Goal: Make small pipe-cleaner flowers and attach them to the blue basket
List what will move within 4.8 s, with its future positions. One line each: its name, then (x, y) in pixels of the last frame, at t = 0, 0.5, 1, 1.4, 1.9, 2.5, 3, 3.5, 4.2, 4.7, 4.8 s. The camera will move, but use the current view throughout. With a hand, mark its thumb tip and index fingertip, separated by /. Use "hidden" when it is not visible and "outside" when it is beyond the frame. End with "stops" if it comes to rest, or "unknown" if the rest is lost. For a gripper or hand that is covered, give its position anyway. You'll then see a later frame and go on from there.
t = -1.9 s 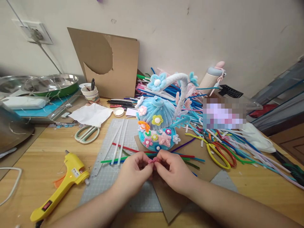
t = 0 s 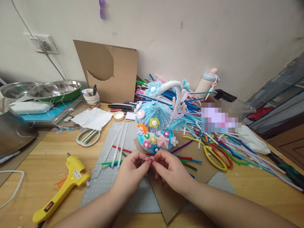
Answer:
small pink pipe-cleaner flower: (150, 159) (151, 159) (162, 142) (160, 138) (161, 134) (154, 181) stops
short white pipe cleaner: hidden hidden hidden hidden hidden hidden hidden hidden hidden (200, 128) (184, 145)
left hand: (154, 161)/(148, 164) (156, 160)/(147, 165) (132, 145)/(132, 152) (137, 146)/(134, 153) (137, 147)/(134, 154) (136, 146)/(134, 154) (138, 148)/(135, 154) (139, 150)/(137, 157) (143, 153)/(140, 159) (147, 157)/(144, 160) (155, 169)/(154, 157)
right hand: (151, 162)/(154, 165) (152, 159)/(155, 162) (169, 141)/(167, 144) (166, 138)/(165, 139) (166, 135)/(166, 137) (158, 178)/(161, 181) (206, 139)/(200, 130) (212, 139)/(207, 138) (241, 124)/(238, 125) (203, 135)/(204, 138) (196, 151)/(198, 155)

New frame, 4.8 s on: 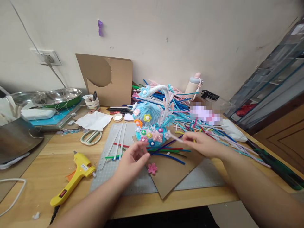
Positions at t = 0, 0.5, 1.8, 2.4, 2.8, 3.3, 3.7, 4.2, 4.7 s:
short white pipe cleaner: (175, 137) (159, 161) (152, 155) (152, 155) (152, 155) (150, 159) (149, 155) (151, 154) (153, 155)
left hand: (150, 155)/(149, 146) (154, 161)/(153, 163) (149, 156)/(150, 158) (150, 155)/(150, 158) (152, 156)/(150, 158) (150, 156)/(150, 159) (147, 154)/(148, 156) (149, 156)/(150, 158) (151, 158)/(152, 160)
right hand: (184, 140)/(186, 144) (166, 162)/(164, 164) (155, 156)/(155, 159) (155, 156)/(155, 159) (156, 154)/(155, 157) (154, 166)/(150, 168) (154, 163)/(154, 169) (156, 158)/(155, 164) (156, 153)/(153, 155)

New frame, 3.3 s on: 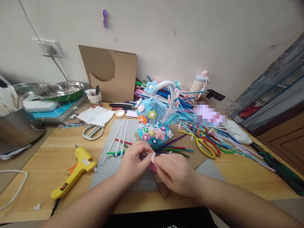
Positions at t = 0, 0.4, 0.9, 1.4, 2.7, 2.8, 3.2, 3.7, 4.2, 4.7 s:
short white pipe cleaner: (153, 156) (152, 153) (154, 152) (156, 153) (154, 153) (155, 154) (157, 157) (151, 150) (152, 153) (157, 155)
left hand: (153, 154)/(153, 156) (150, 151)/(151, 154) (152, 153)/(153, 155) (154, 156)/(155, 158) (152, 155)/(154, 158) (155, 163)/(158, 167) (158, 158)/(156, 160) (153, 149)/(149, 151) (154, 153)/(150, 157) (155, 164)/(160, 163)
right hand: (158, 164)/(153, 166) (157, 161)/(156, 167) (159, 156)/(158, 162) (159, 151)/(156, 153) (157, 161)/(155, 164) (158, 157)/(156, 161) (156, 149)/(156, 152) (155, 158)/(152, 160) (160, 162)/(152, 163) (162, 163)/(161, 163)

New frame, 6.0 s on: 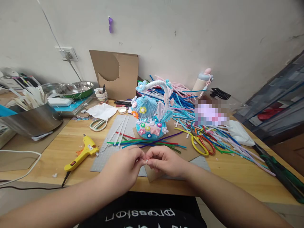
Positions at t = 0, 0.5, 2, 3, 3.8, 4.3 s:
short white pipe cleaner: (146, 161) (148, 156) (149, 160) (148, 161) (141, 160) (150, 157)
left hand: (144, 159)/(143, 165) (145, 154)/(149, 152) (141, 159)/(142, 153) (149, 157)/(148, 166) (148, 161)/(146, 165) (148, 155)/(150, 148)
right hand: (145, 163)/(148, 166) (150, 153)/(152, 156) (150, 158)/(151, 160) (153, 163)/(150, 167) (148, 164)/(149, 168) (155, 156)/(152, 159)

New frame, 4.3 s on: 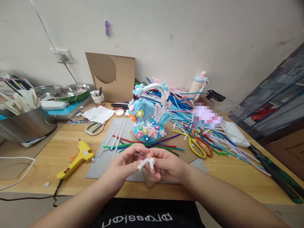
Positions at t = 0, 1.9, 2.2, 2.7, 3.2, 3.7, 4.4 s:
short white pipe cleaner: (147, 162) (149, 149) (150, 151) (168, 149) (181, 150) (185, 143) (188, 140)
scissors with red and yellow handles: (198, 144) (216, 138) (192, 157) (183, 165) (188, 166) (193, 164) (197, 160)
left hand: (146, 160)/(148, 153) (152, 148)/(151, 150) (154, 153)/(155, 152) (171, 152)/(168, 151) (179, 147)/(176, 147) (186, 143)/(182, 145) (188, 142)/(188, 143)
right hand: (152, 161)/(150, 164) (214, 133)/(204, 139) (181, 163)/(186, 157) (176, 165)/(185, 165) (180, 165)/(189, 164) (184, 161)/(190, 161) (188, 157)/(196, 162)

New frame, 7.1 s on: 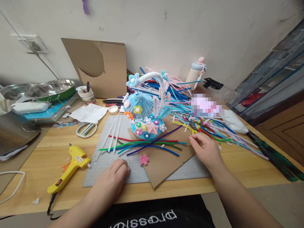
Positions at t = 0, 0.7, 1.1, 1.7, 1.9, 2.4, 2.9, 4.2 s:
short white pipe cleaner: hidden (129, 168) (129, 169) (132, 165) (137, 158) (146, 156) (146, 157) (149, 160)
left hand: (127, 170)/(128, 174) (128, 174)/(130, 177) (125, 180)/(130, 174) (131, 164)/(131, 168) (138, 156)/(138, 161) (146, 155)/(146, 158) (146, 156)/(144, 159) (127, 156)/(128, 154)
right hand: (191, 138)/(189, 141) (190, 138)/(188, 141) (189, 139)/(188, 141) (152, 151)/(151, 157) (143, 158)/(140, 157) (145, 154)/(146, 154) (147, 158)/(148, 159) (146, 161)/(152, 161)

